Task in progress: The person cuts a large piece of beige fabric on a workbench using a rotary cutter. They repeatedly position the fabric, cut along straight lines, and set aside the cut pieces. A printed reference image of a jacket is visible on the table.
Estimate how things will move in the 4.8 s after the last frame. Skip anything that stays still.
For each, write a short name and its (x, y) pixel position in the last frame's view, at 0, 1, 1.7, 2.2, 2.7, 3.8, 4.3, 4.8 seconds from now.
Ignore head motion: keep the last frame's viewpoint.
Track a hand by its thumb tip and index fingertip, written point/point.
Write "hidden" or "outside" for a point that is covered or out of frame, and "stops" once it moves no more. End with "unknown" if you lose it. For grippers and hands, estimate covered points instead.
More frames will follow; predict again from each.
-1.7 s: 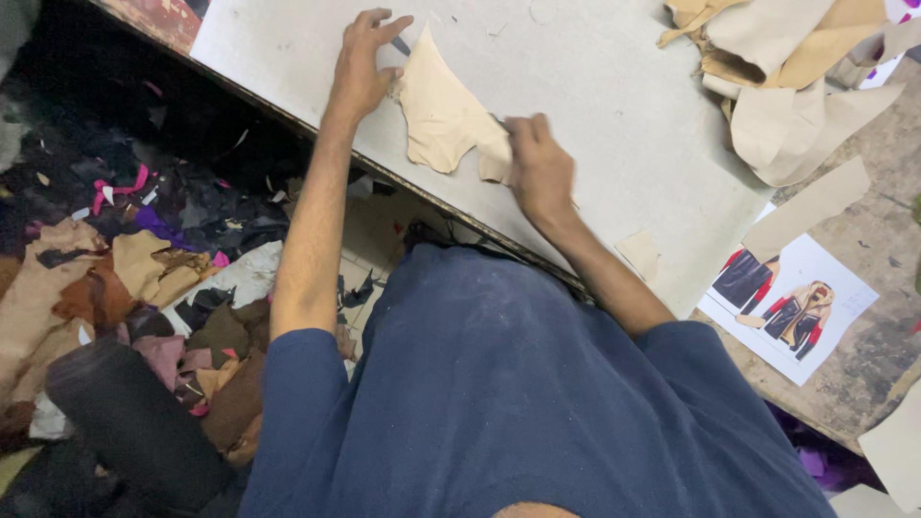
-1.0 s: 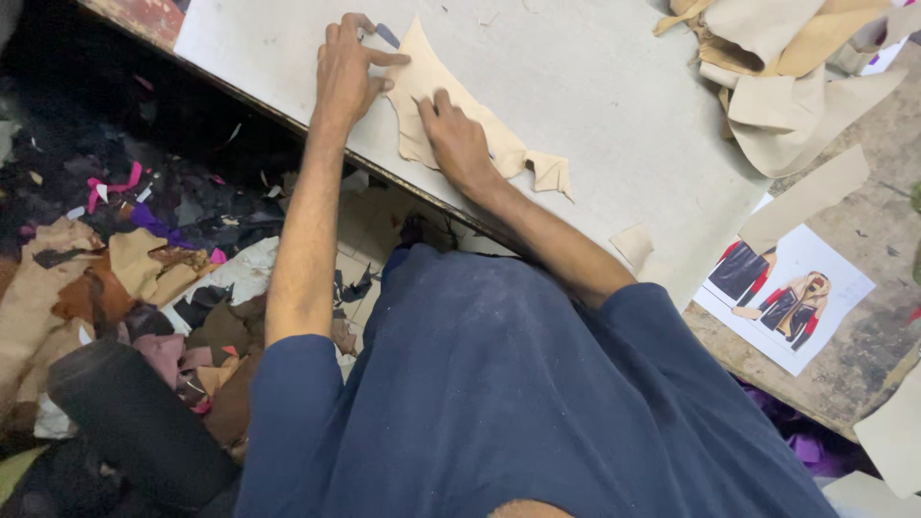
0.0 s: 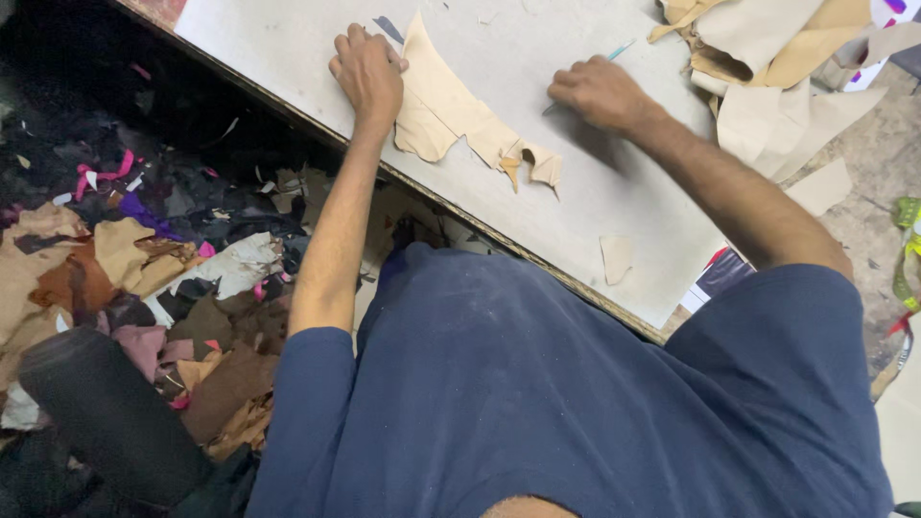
teal-handled cutting knife: (602, 63) (846, 229) outside (769, 185) (861, 209) (602, 248) (580, 228) (617, 252)
small jagged beige fabric piece: (449, 109) (396, 103) (653, 305) stops
long beige fabric strip: (817, 190) (790, 217) outside (886, 206) stops
large beige fabric piece: (784, 129) (784, 129) (784, 129) (789, 131) (759, 151) (517, 84) (501, 90) (504, 91)
left hand: (404, 57)/(393, 59) (466, 137)/(450, 96) (669, 278)/(704, 275) (703, 137)/(731, 127) (694, 108)/(693, 80) (339, 58)/(374, 20) (575, 258)/(608, 197) (394, 73)/(372, 16)
right hand: (563, 108)/(554, 104) (835, 224)/(845, 217) (892, 183)/outside (756, 187)/(777, 163) (829, 219)/(840, 197) (609, 253)/(614, 230) (578, 231)/(585, 223) (616, 256)/(618, 257)

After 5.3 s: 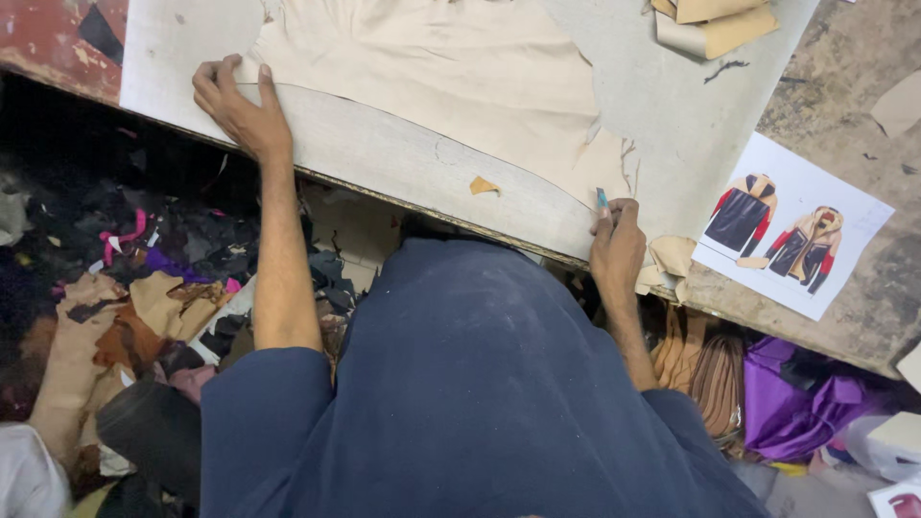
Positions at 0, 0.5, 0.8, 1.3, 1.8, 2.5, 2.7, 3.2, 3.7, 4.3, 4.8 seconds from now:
teal-handled cutting knife: (603, 204) (597, 210) (615, 204) (431, 90) (339, 46) (485, 116) (489, 120) (419, 171) (291, 54) (375, 89) (542, 152)
large beige fabric piece: (439, 79) (455, 83) (453, 80) (455, 76) (436, 70) (451, 88) (451, 88) (451, 88) (451, 88) (451, 88) (477, 82)
rectangular beige fabric strip: hidden hidden hidden hidden hidden hidden hidden (318, 66) (318, 66) (320, 75) (512, 118)
left hand: (267, 68)/(236, 54) (261, 57)/(241, 67) (269, 64)/(245, 66) (280, 50)/(263, 46) (294, 59)/(285, 9) (296, 63)/(302, 20) (292, 59)/(301, 20) (271, 43)/(302, 22) (266, 45)/(300, 14) (257, 45)/(292, 11) (339, 34)/outside
right hand: (607, 211)/(610, 208) (597, 215)/(601, 205) (614, 205)/(618, 194) (430, 94)/(424, 82) (312, 42)/(306, 30) (457, 107)/(453, 96) (470, 112)/(462, 97) (414, 177)/(423, 177) (285, 60)/(295, 48) (356, 99)/(383, 85) (528, 149)/(546, 148)

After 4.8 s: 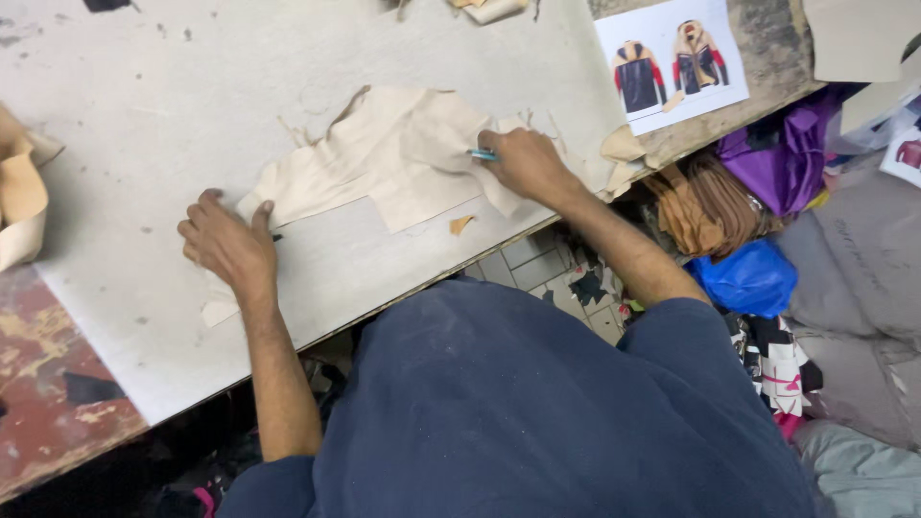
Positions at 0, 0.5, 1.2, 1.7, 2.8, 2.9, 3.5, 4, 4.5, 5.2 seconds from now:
teal-handled cutting knife: (484, 154) outside (496, 129) (414, 167) (514, 160) (506, 155) (551, 205) outside (398, 126) (404, 151)
large beige fabric piece: (396, 151) (404, 153) (391, 156) (380, 143) (380, 143) (380, 143) (380, 143) (363, 148) (364, 146) (359, 153)
rectangular beige fabric strip: hidden hidden hidden hidden (490, 162) (490, 162) (485, 193) outside hidden hidden
left hand: (266, 210)/(219, 198) (256, 223)/(239, 222) (328, 196)/(305, 176) (396, 207)/(335, 138) (431, 181)/(421, 145) (478, 164)/(470, 141) (487, 189)/(477, 175) (443, 167)/(433, 134) (379, 185)/(325, 94) (258, 213)/(246, 225)
right hand: (473, 161)/(482, 149) outside (505, 143)/(492, 125) (390, 183)/(381, 179) (520, 165)/(520, 153) (505, 163)/(508, 149) (558, 211)/(552, 195) outside (373, 135)/(363, 129) (371, 169)/(361, 167)

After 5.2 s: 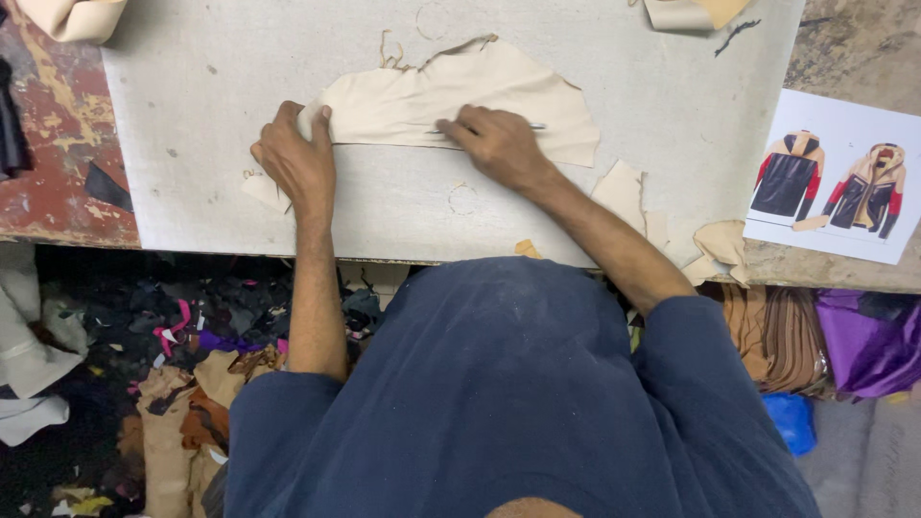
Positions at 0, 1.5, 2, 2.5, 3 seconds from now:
teal-handled cutting knife: (492, 128) (422, 78) (482, 72) (558, 89) (537, 90)
large beige fabric piece: (453, 101) (457, 102) (452, 112) (451, 105) (410, 117)
left hand: (322, 112)/(306, 118) (325, 114)/(303, 113) (342, 100)/(329, 98) (354, 99)/(334, 96) (475, 112)/(492, 84)
right hand: (450, 129)/(442, 121) (391, 75)/(388, 73) (434, 79)/(430, 76) (559, 99)/(563, 87) (537, 104)/(543, 93)

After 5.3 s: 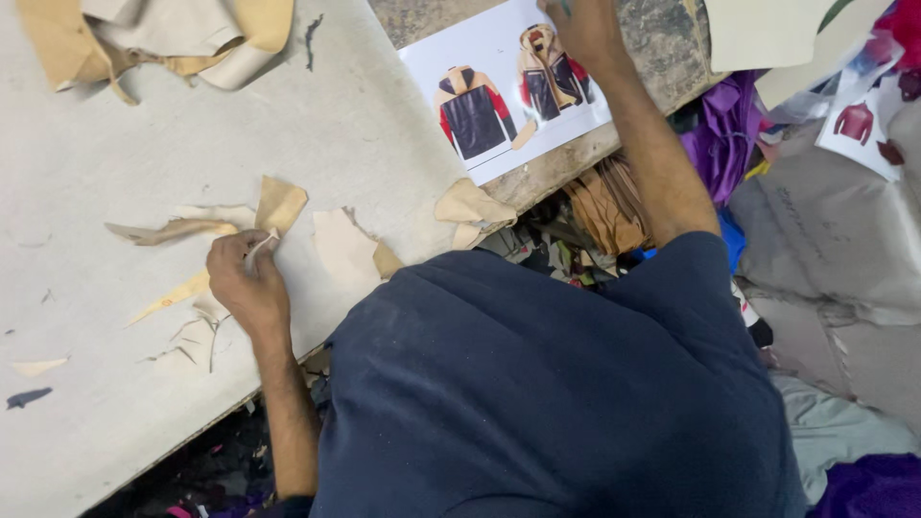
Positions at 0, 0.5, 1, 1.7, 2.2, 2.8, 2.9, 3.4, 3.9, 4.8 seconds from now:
small jagged beige fabric piece: (472, 211) (472, 211) (451, 223) (426, 218) (422, 207) (429, 231) (427, 230) (425, 228) (425, 231) (413, 235)
large beige fabric piece: (230, 237) (297, 242) (321, 231) (261, 226) (331, 264) (333, 267) (330, 266) (329, 265) (329, 264) (318, 274)
angular beige fabric offcut: (350, 248) (381, 256) (407, 249) (354, 254) (402, 276) hidden hidden hidden hidden hidden
left hand: (267, 246)/(262, 239) (309, 287)/(305, 248) (346, 277)/(351, 259) (225, 243)/(205, 224) (424, 279)/(398, 220) (429, 274)/(409, 242) (416, 263)/(405, 245) (388, 262)/(404, 245) (404, 259)/(400, 246) (385, 265)/(389, 252)

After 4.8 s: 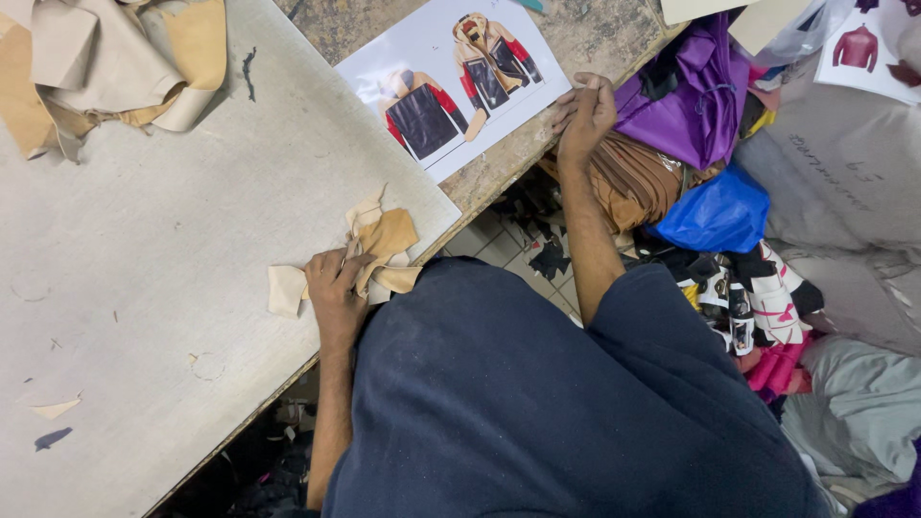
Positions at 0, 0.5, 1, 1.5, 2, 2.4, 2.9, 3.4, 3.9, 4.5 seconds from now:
small jagged beige fabric piece: (386, 235) (385, 230) (388, 227) (390, 226) (370, 232) (279, 275) (395, 216) (442, 204) (674, 75) (644, 91)
large beige fabric piece: (302, 285) (303, 279) (304, 276) (304, 274) (300, 274) (231, 283) (377, 200) (439, 214) (675, 75) hidden
left hand: (368, 269)/(369, 256) (370, 262)/(370, 251) (376, 259)/(374, 248) (376, 258)/(372, 246) (358, 263)/(349, 253) (288, 309)/(275, 302) (432, 267)/(404, 216) (421, 260)/(427, 228) outside (379, 504)/(428, 511)
right hand: (598, 74)/(577, 72) (606, 75)/(586, 43) (613, 78)/(596, 44) (537, 115)/(517, 69) (412, 254)/(398, 224) (429, 251)/(419, 234) (407, 260)/(383, 209) (441, 222)/(433, 199) (663, 86)/(685, 68) (560, 96)/(559, 75)

